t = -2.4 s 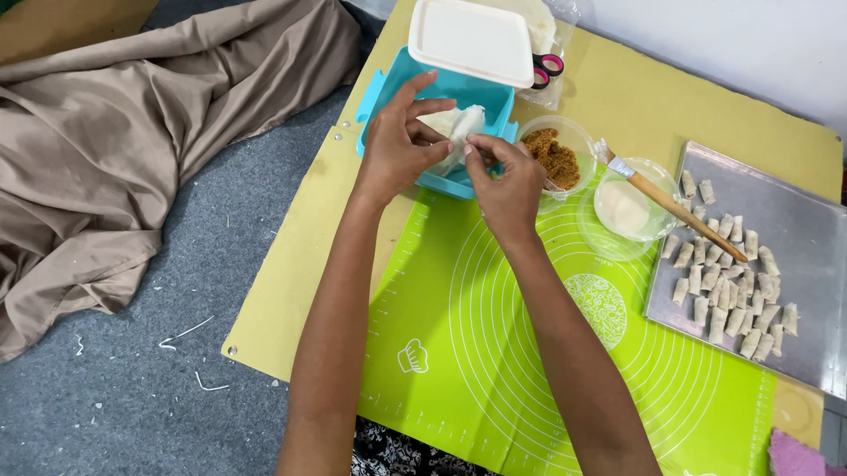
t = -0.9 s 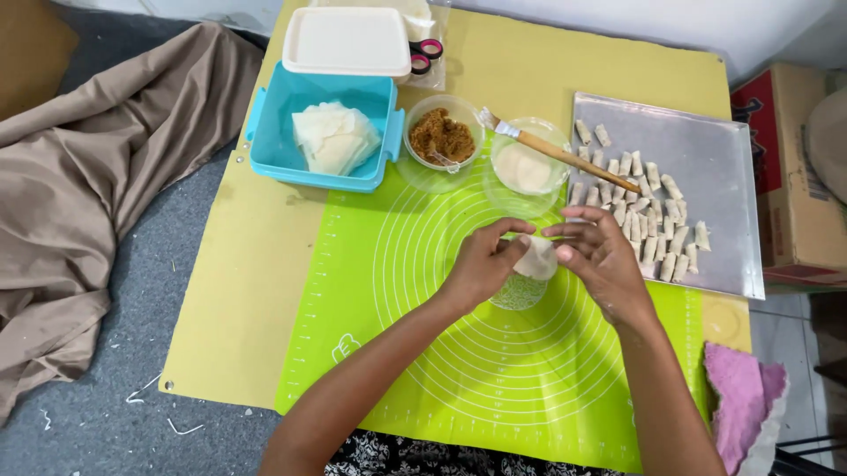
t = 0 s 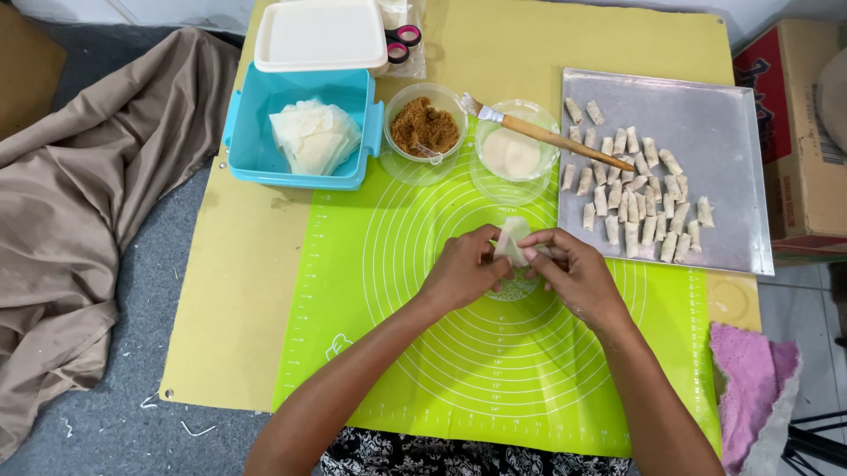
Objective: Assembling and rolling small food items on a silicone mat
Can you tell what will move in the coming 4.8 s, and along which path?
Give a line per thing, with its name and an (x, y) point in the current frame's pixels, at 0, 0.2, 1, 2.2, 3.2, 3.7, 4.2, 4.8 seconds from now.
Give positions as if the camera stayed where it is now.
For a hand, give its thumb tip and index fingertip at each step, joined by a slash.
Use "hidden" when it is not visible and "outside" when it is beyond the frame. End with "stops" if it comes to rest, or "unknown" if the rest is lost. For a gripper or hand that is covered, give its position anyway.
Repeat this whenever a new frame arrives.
thin white spring roll wrapper: (512, 242) (509, 247) (499, 268) stops
small clear plastic spoon: (427, 151) (427, 151) (427, 151) (427, 151) (437, 139) (433, 149) (438, 143) (507, 191)
left hand: (509, 264)/(512, 249) (504, 270)/(502, 252) (477, 293)/(481, 275) (432, 181)/(436, 182) (407, 161)/(410, 164) (406, 163)/(410, 166) (408, 164)/(412, 167) (428, 193)/(424, 175)
right hand: (527, 256)/(524, 245) (532, 253)/(526, 246) (522, 290)/(513, 271) (456, 190)/(462, 180) (437, 143)/(436, 137) (436, 154)/(433, 148) (450, 151)/(452, 143) (530, 205)/(535, 193)

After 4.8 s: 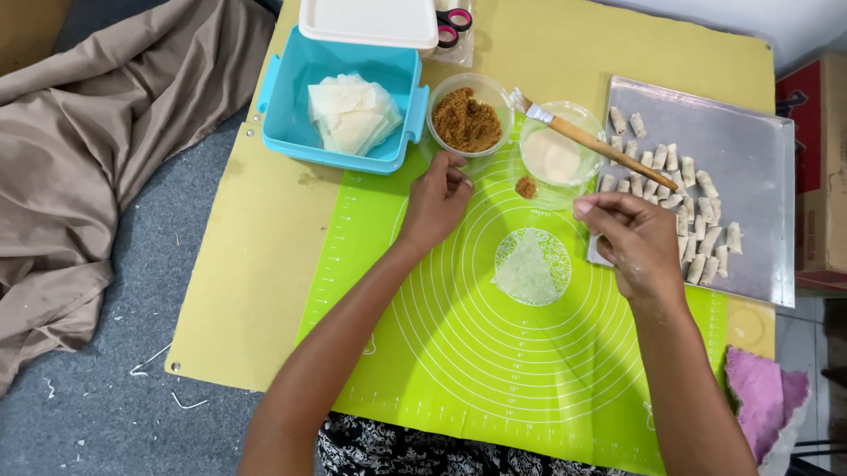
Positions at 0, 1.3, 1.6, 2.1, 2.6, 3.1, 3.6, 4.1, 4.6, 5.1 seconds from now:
thin white spring roll wrapper: (527, 270) (539, 279) (541, 280) (540, 279) (539, 277) (526, 272) stops
small clear plastic spoon: (545, 193) (553, 285) (554, 284) (562, 280) (559, 284) (553, 222) (471, 138) (463, 133) (469, 138) (469, 138)
wooden-handled brush: (594, 144) (594, 144) (594, 144) (594, 144) (594, 144) (594, 144) (594, 144) (594, 144) (594, 144) (633, 143)
left hand: (466, 185)/(464, 167) (516, 278)/(520, 275) (535, 285)/(519, 277) (521, 284)/(516, 273) (518, 286)/(520, 265) (492, 230)/(494, 216) (458, 150)/(460, 160) (453, 152)/(455, 159) (513, 178)/(508, 178) (539, 172)/(535, 178)
right hand: (579, 210)/(584, 199) (580, 305)/(581, 298) (582, 309)/(582, 300) (588, 303)/(590, 294) (584, 306)/(585, 302) (585, 243)/(591, 236) (492, 148)/(498, 142) (474, 137)/(482, 134) (622, 189)/(611, 179) (698, 162)/(675, 159)

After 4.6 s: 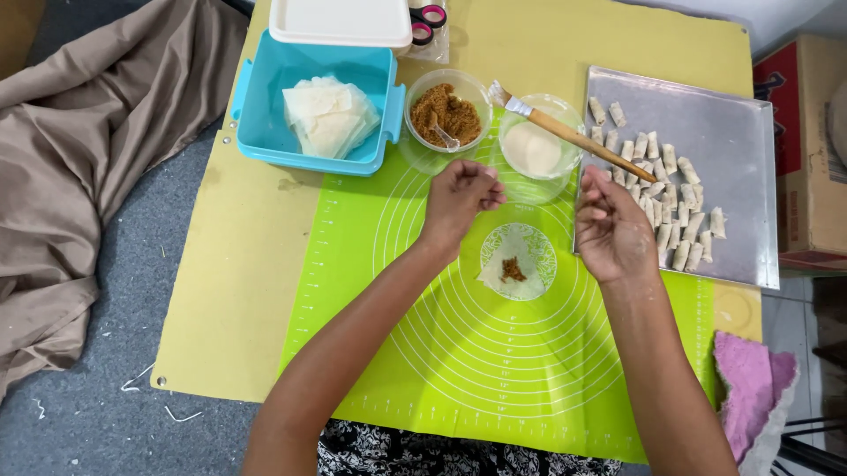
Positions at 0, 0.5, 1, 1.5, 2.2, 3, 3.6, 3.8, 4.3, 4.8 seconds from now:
wooden-handled brush: (573, 136) (612, 132) (615, 164) (647, 188) (620, 251) (636, 250) (642, 206) (614, 152) (569, 145) (568, 143)
left hand: (492, 173)/(488, 173) (518, 165)/(516, 172) (525, 174)/(519, 182) (518, 177)/(517, 180) (507, 252)/(502, 224) (505, 253)/(500, 226) (502, 209)/(505, 213) (511, 169)/(508, 181) (507, 164)/(511, 173) (497, 205)/(494, 194)
right hand: (600, 179)/(589, 169) (674, 148)/(652, 147) (652, 168)/(640, 164) (710, 189)/(693, 193) (679, 252)/(665, 255) (689, 255)/(678, 252) (703, 227)/(688, 224) (672, 182)/(652, 181) (619, 169)/(606, 171) (568, 221)/(568, 212)

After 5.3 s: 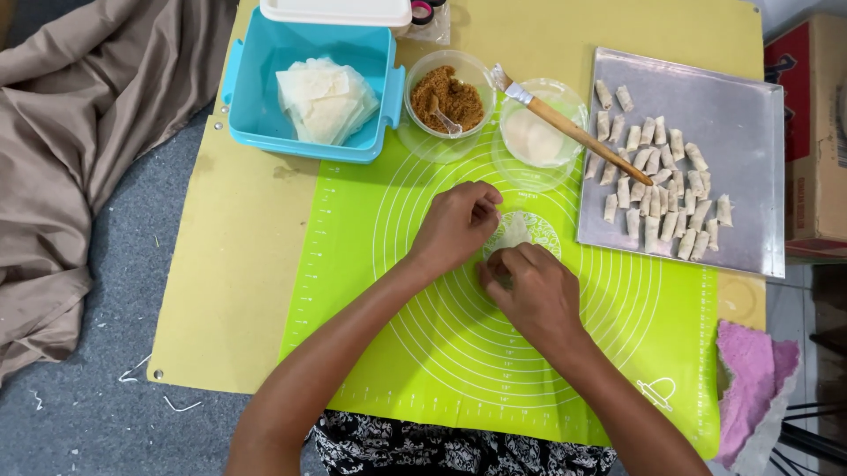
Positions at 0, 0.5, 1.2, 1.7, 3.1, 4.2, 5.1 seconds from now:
thin white spring roll wrapper: (511, 242) (522, 255) stops
left hand: (494, 218)/(497, 203) (497, 247)/(510, 240) (504, 290)/(518, 273) (504, 289)/(518, 271) (502, 291)/(517, 272) (512, 269)/(511, 271) (508, 264)/(505, 260)
right hand: (491, 279)/(500, 270) (532, 269)/(534, 267) (528, 270)/(531, 271) (540, 283)/(557, 277) (529, 281)/(519, 258) (535, 280)/(534, 257) (527, 271)/(525, 269)

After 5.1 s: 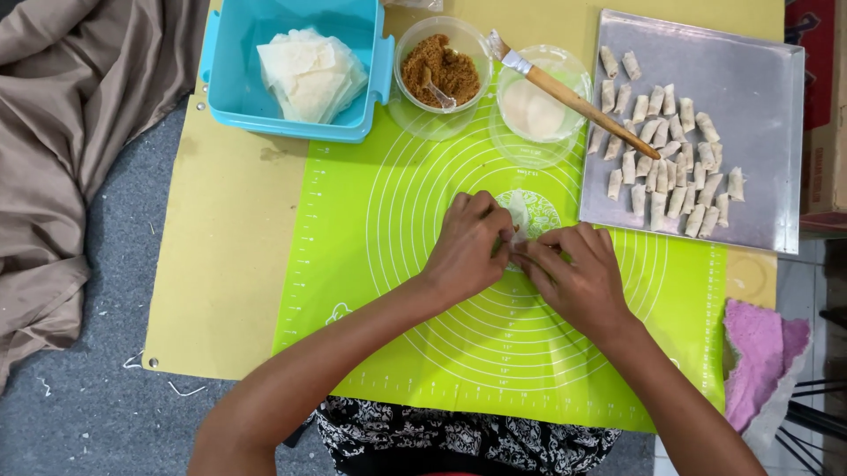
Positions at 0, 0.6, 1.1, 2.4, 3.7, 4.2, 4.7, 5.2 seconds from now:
thin white spring roll wrapper: (517, 233) (518, 232) (520, 227) (516, 228) (518, 217) (520, 210) (522, 203) (525, 198)
left hand: (506, 246)/(502, 241) (505, 238)/(501, 240) (506, 241)/(506, 245) (507, 237)/(503, 238) (504, 216)/(502, 222) (508, 214)/(504, 221) (508, 208)/(508, 214) (511, 198)/(514, 201)
right hand: (525, 253)/(523, 251) (532, 240)/(532, 234) (528, 241)/(527, 240) (531, 239)/(530, 233) (529, 223)/(526, 222) (536, 218)/(531, 215) (535, 208)/(531, 211) (531, 203)/(530, 205)

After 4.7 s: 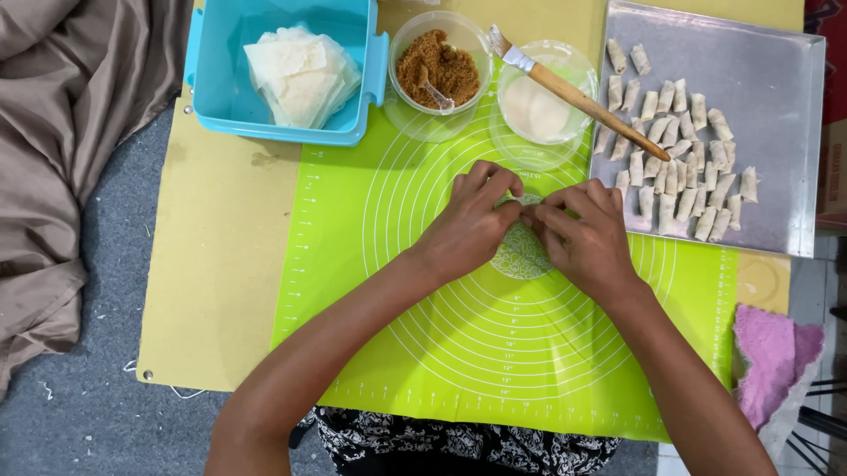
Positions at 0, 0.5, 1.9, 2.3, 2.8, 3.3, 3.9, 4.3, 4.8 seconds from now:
thin white spring roll wrapper: (524, 209) (527, 204) (552, 194) (692, 208) (718, 217) (705, 226) hidden hidden hidden
left hand: (510, 214)/(509, 220) (513, 204)/(516, 207) (549, 211)/(548, 188) (675, 222)/(682, 200) (687, 246)/(706, 229) (682, 249)/(689, 236) (525, 208)/(532, 193) (243, 109)/(231, 83) (220, 119)/(213, 103)
right hand: (538, 214)/(533, 217) (534, 210)/(532, 211) (554, 211)/(562, 192) (690, 223)/(707, 207) (713, 233)/(731, 227) (714, 239)/(724, 225) (550, 200)/(548, 204) (303, 103)/(306, 90) (296, 75)/(274, 38)

